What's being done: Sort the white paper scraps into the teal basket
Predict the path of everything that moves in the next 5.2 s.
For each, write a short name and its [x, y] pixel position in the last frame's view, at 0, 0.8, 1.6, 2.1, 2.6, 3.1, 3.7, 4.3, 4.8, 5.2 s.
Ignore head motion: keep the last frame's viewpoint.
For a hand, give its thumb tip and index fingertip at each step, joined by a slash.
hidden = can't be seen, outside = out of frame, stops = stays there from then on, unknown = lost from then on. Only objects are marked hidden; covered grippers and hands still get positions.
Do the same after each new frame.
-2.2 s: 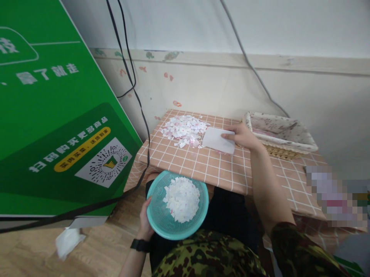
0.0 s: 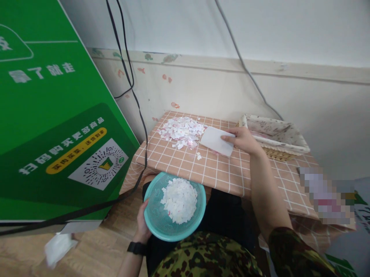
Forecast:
teal plastic basket: [175, 206] [174, 207] [174, 206] [174, 207] [181, 210] [182, 209] [176, 210] stops
white plastic scraper card: [216, 144] [212, 141] [218, 148] [210, 160] [211, 163] [200, 179] [206, 152] [203, 149] [200, 150] [198, 147]

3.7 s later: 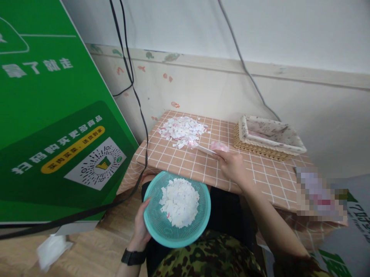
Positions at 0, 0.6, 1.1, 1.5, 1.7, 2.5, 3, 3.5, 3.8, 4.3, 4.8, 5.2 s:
white plastic scraper card: [208, 152] [204, 148] [202, 149] [199, 147] [200, 151] [209, 149] [207, 149] [208, 150] [205, 149] [197, 146] [199, 146] [195, 143]
right hand: [217, 156]/[213, 152] [212, 151]/[208, 148] [210, 150]/[206, 149] [206, 148]/[203, 145] [209, 151]/[204, 148] [217, 150]/[213, 147] [216, 149]/[211, 147] [216, 149]/[212, 147] [212, 147]/[208, 146] [205, 145]/[202, 145] [207, 145]/[205, 148] [204, 141]/[200, 142]

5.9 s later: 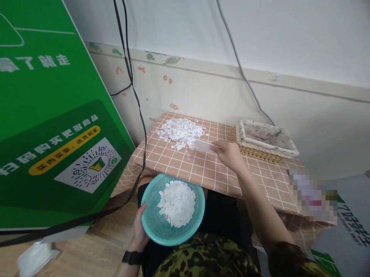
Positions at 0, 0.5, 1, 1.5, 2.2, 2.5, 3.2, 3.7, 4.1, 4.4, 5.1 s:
white plastic scraper card: [206, 148] [204, 149] [206, 152] [200, 153] [198, 154] [205, 157] [178, 169] [196, 160] [226, 153] [219, 153] [220, 157]
right hand: [215, 147]/[211, 145] [213, 148]/[209, 146] [214, 150]/[210, 148] [209, 152]/[205, 151] [205, 153]/[201, 152] [212, 159]/[208, 157] [190, 183]/[180, 173] [201, 173]/[195, 163] [232, 154]/[228, 148] [226, 152]/[222, 150] [224, 156]/[221, 157]

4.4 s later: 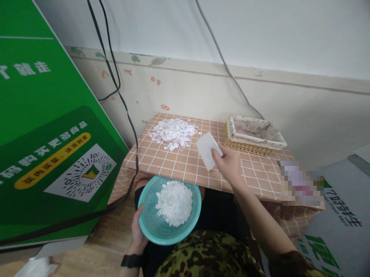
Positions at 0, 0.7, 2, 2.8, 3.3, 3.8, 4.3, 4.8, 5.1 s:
white plastic scraper card: [209, 151] [211, 154] [204, 148] [197, 152] [195, 148] [193, 149] [186, 147] [180, 147] [180, 148]
right hand: [216, 149]/[213, 147] [215, 154]/[212, 154] [209, 145]/[207, 148] [203, 148]/[201, 150] [199, 146]/[196, 147] [199, 148]/[197, 150] [192, 147]/[188, 145] [188, 146]/[186, 147] [188, 146]/[185, 147]

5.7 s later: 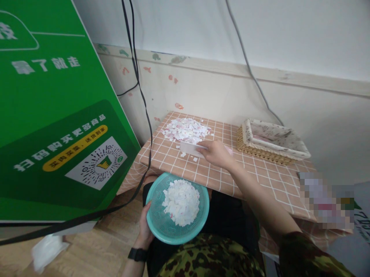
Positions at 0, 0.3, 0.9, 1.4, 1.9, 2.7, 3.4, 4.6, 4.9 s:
white plastic scraper card: [193, 149] [197, 148] [194, 153] [191, 150] [193, 154] [192, 163] [204, 165] [204, 154] [199, 147]
right hand: [202, 148]/[199, 151] [205, 145]/[204, 149] [202, 150]/[201, 154] [198, 148]/[195, 150] [202, 153]/[196, 152] [199, 165]/[195, 165] [212, 165]/[207, 164] [211, 152]/[207, 153] [205, 147]/[202, 146]

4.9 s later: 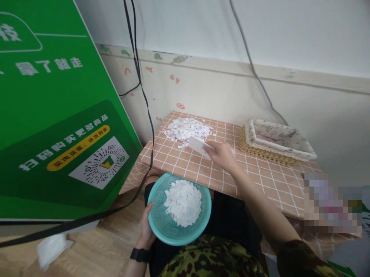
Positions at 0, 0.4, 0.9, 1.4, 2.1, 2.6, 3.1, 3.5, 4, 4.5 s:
white plastic scraper card: [201, 148] [194, 145] [188, 145] [193, 142] [189, 142] [196, 154] [198, 161] [236, 159] [235, 164] [233, 159]
right hand: [207, 147]/[204, 146] [201, 144]/[198, 145] [198, 144]/[194, 145] [200, 140]/[197, 142] [198, 140]/[195, 143] [207, 156]/[202, 155] [211, 169]/[200, 163] [246, 163]/[243, 156] [245, 169]/[241, 163] [242, 158]/[237, 154]

